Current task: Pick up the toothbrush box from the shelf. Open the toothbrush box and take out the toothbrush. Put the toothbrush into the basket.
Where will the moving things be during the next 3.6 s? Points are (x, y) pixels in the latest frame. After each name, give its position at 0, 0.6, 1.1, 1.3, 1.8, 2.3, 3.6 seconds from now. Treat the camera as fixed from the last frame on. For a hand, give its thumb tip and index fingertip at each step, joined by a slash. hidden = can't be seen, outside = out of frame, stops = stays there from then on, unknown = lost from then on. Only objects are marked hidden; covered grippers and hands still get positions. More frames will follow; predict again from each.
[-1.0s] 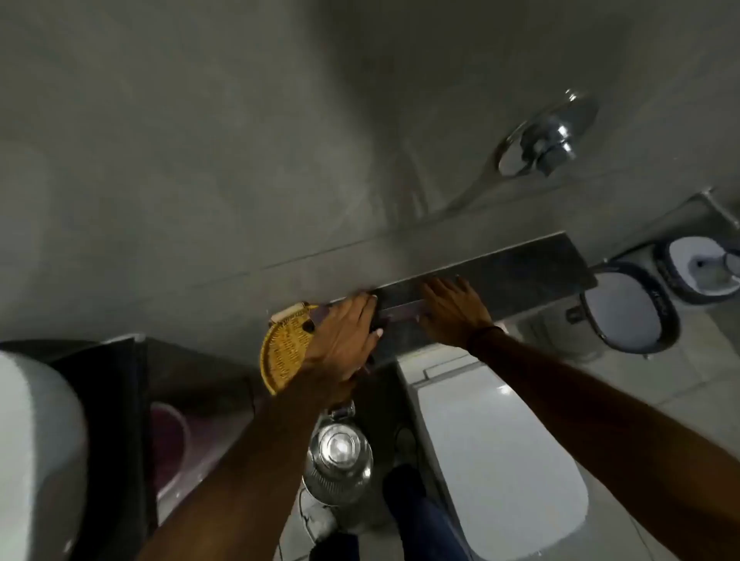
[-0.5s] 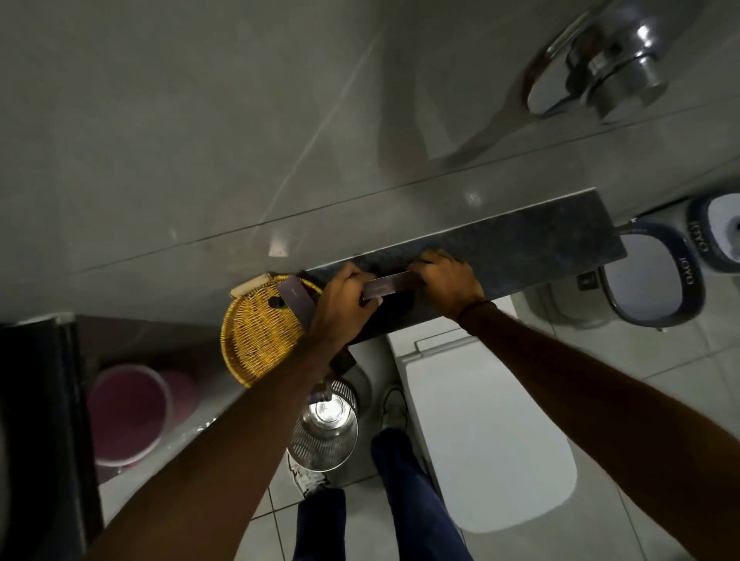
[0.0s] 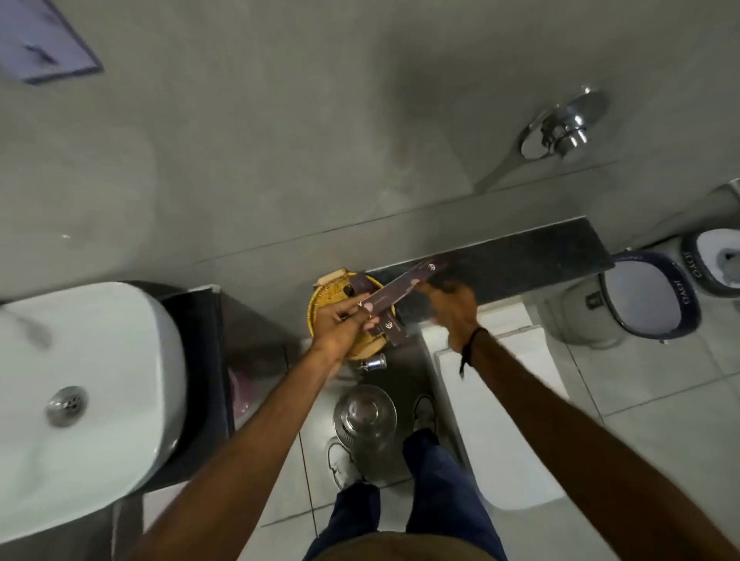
long brown toothbrush box: (400, 288) (346, 264) (344, 233) (308, 231) (373, 183) (354, 324) (363, 293)
white toothbrush: hidden hidden hidden hidden (292, 296) (282, 321) (348, 322)
small red and white toothpaste tube: hidden hidden hidden hidden (274, 326) (264, 344) (310, 342)
left hand: (371, 311)/(368, 298) (295, 310)/(298, 297) (278, 290)/(288, 279) (280, 290)/(293, 283) (249, 318)/(265, 334) (236, 326)/(247, 349) (313, 319)/(319, 326)
right hand: (415, 285)/(429, 285) (336, 274)/(343, 271) (323, 246)/(336, 247) (279, 262)/(305, 251) (346, 211)/(368, 186) (358, 393)/(365, 367) (351, 330)/(354, 326)

